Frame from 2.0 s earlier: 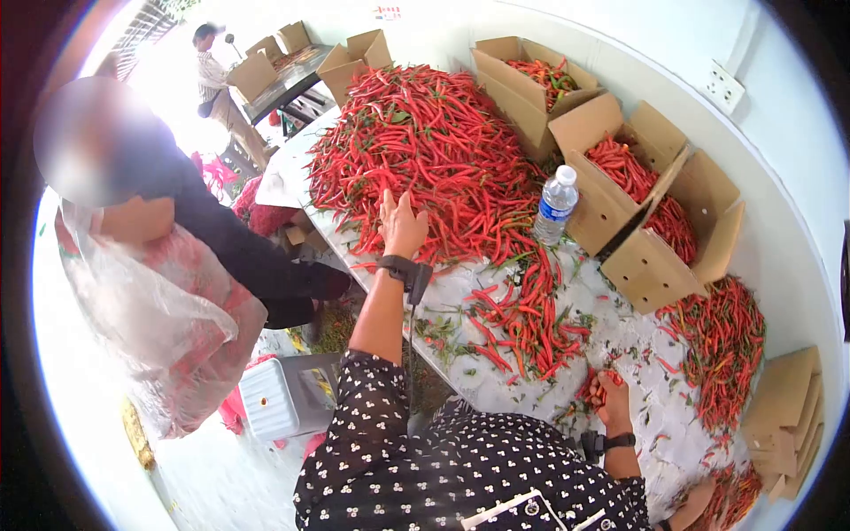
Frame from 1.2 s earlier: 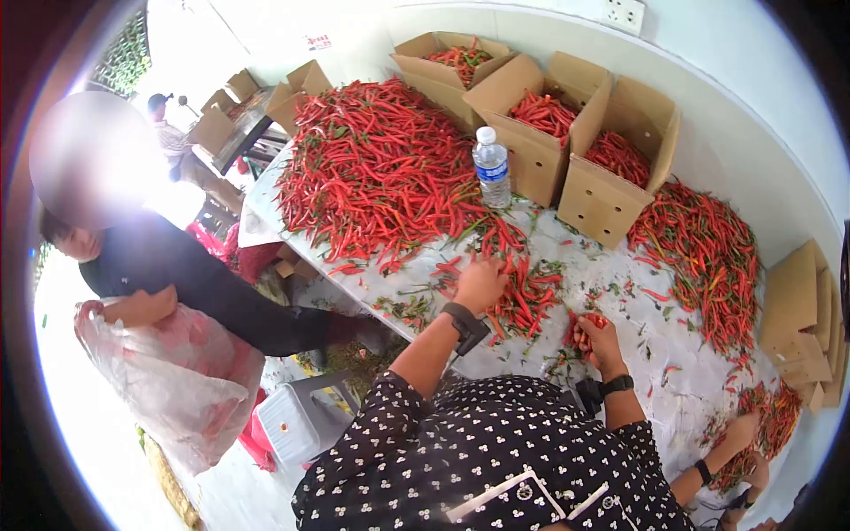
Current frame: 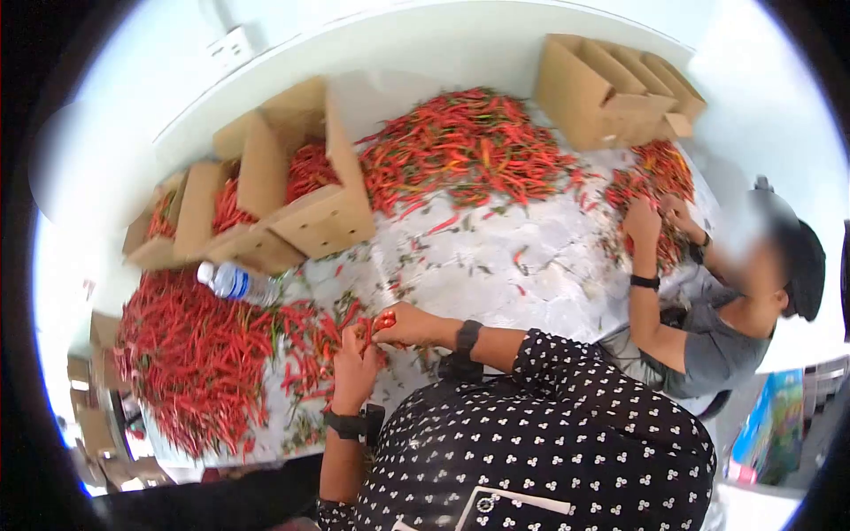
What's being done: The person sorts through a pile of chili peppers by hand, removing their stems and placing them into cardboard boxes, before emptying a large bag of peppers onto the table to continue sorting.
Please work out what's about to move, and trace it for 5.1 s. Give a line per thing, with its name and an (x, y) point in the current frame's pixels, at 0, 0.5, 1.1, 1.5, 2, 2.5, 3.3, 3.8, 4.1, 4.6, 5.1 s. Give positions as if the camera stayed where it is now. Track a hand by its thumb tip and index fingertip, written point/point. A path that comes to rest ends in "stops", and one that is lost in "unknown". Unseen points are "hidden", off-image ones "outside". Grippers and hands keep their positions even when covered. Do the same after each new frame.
handful of red chili peppers: (384, 321) (411, 299) (420, 303) (454, 292) (463, 294) (491, 313) (446, 320) (410, 322) (415, 307) (409, 304) (409, 291)
left hand: (370, 345)/(363, 330) (390, 334)/(387, 333) (409, 346)/(405, 348) (382, 386)/(374, 390) (382, 402)/(370, 403) (377, 395)/(371, 402) (385, 333)/(384, 326) (379, 339)/(377, 334) (379, 326)/(380, 323) (393, 328)/(393, 333) (392, 318)/(393, 316)
right hand: (375, 340)/(377, 339) (395, 310)/(397, 312) (403, 309)/(404, 313) (444, 273)/(448, 284) (457, 276)/(459, 284) (482, 305)/(487, 314) (433, 327)/(439, 330) (408, 329)/(412, 323) (399, 312)/(400, 310) (395, 297)/(395, 300) (389, 296)/(392, 298)

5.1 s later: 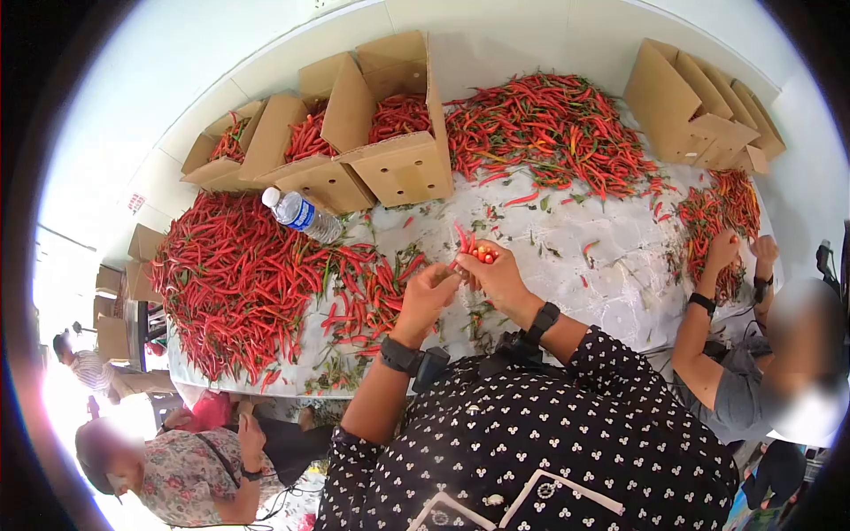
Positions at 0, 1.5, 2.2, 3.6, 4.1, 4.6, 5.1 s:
left hand: (458, 277)/(459, 276) (364, 382)/(362, 383) (386, 310)/(368, 287) (321, 375)/(305, 364) (363, 388)/(356, 379) (339, 321)/(326, 317) (388, 324)/(381, 317)
right hand: (461, 254)/(462, 256) (300, 143)/(309, 131) (609, 260)/(623, 236) (476, 318)/(463, 284) (489, 342)/(480, 326) (516, 390)/(521, 382) (393, 317)/(395, 313)

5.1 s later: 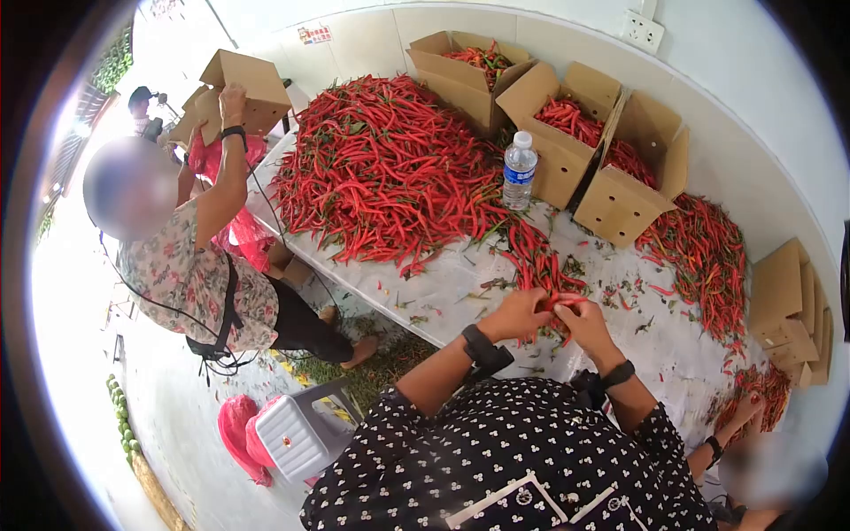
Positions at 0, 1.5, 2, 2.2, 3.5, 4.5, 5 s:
handful of red chili peppers: (564, 303) (598, 290) (610, 302) (607, 309) (601, 286) (593, 276) (615, 273)
left hand: (548, 311)/(540, 301) (562, 295)/(557, 290) (534, 267)/(531, 263) (541, 230)/(543, 221) (569, 294)/(558, 294) (572, 291)/(565, 289) (560, 274)/(550, 279)
right hand: (559, 309)/(555, 307) (590, 286)/(589, 289) (612, 283)/(607, 291) (607, 290)/(604, 297) (589, 281)/(585, 282) (579, 274)/(580, 282) (600, 274)/(599, 280)

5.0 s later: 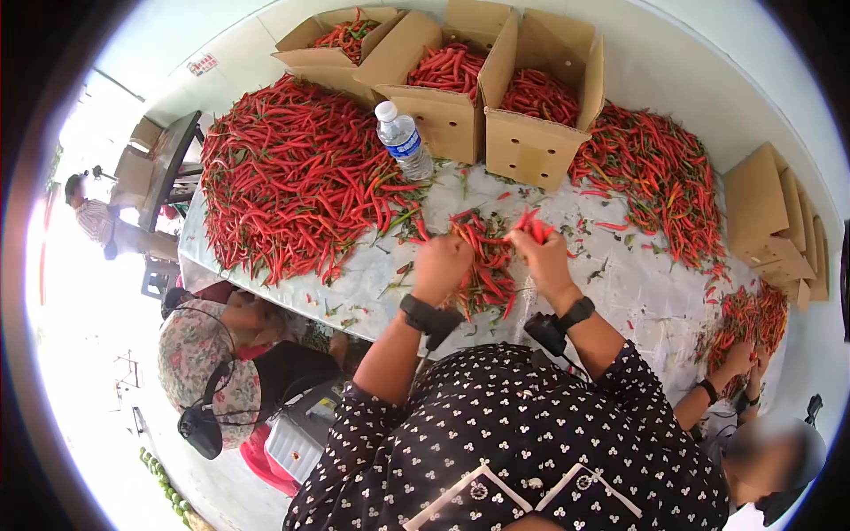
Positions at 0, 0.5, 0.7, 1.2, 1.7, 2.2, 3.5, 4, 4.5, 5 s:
handful of red chili peppers: (534, 230) (547, 252) (531, 249) (525, 252) (529, 271) (526, 276) (468, 196) hidden hidden hidden
left hand: (469, 246)/(462, 252) (485, 249)/(479, 245) (497, 265)/(494, 269) (494, 257)/(491, 250) (426, 263)/(428, 274) (458, 290)/(449, 284) (394, 277)/(390, 284) (367, 290)/(365, 296) (420, 258)/(416, 246) (454, 272)/(453, 268)
right hand: (514, 236)/(516, 242) (534, 243)/(533, 245) (519, 243)/(518, 241) (508, 255)/(508, 253) (517, 274)/(510, 269) (513, 275)/(512, 269) (448, 205)/(453, 204) (414, 124)/(419, 110) (497, 284)/(504, 272) (470, 248)/(467, 252)

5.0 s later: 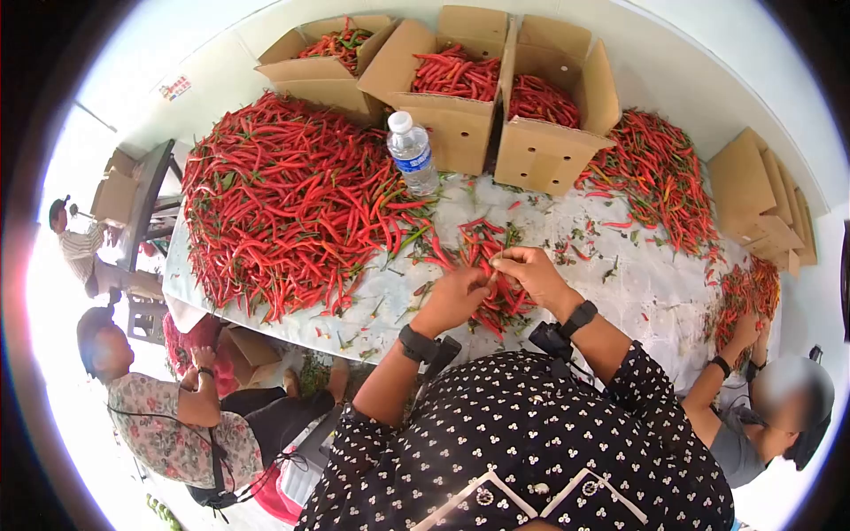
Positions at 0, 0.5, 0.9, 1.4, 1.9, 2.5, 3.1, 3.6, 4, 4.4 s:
red chili pepper: (491, 279) (493, 242) hidden hidden hidden hidden hidden hidden hidden hidden
left hand: (484, 289)/(481, 284) (490, 263)/(487, 263) (524, 133)/(522, 120) (373, 114)/(366, 109) (466, 68)/(467, 68) (455, 70)/(453, 74) (472, 25)/(464, 24) (484, 245)/(485, 238) (479, 263)/(479, 257) (492, 283)/(486, 279)
right hand: (498, 263)/(494, 267) (530, 261)/(536, 262) (560, 295)/(565, 299) (556, 297)/(559, 291) (558, 294)/(560, 291) (562, 292)/(562, 289) (559, 297)/(561, 292) (527, 275)/(524, 262) (528, 261)/(522, 258) (503, 270)/(500, 267)

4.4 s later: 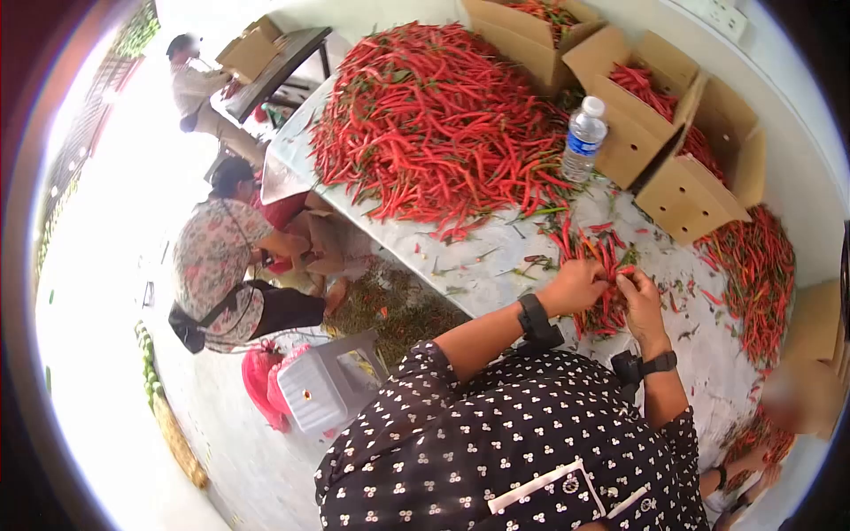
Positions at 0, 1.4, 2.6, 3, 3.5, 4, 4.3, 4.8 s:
handful of red chili peppers: hidden (623, 311) (648, 319) (650, 301) (668, 326) (647, 360) (644, 357) (667, 354)
dark shriveled chili pepper: hidden hidden hidden hidden hidden (633, 244) (657, 234) (689, 306)
left hand: (605, 284)/(600, 278) (611, 303)/(618, 294) (615, 278)/(618, 273) (628, 287)/(635, 278) (627, 298)/(628, 295) (631, 247)/(632, 252) (654, 234)/(654, 236) (687, 294)/(687, 294)
right hand: (620, 277)/(617, 274) (621, 307)/(615, 305) (658, 308)/(649, 299) (646, 291)/(643, 286) (679, 317)/(670, 322) (652, 339)/(644, 349) (649, 340)/(641, 340) (664, 340)/(657, 336)

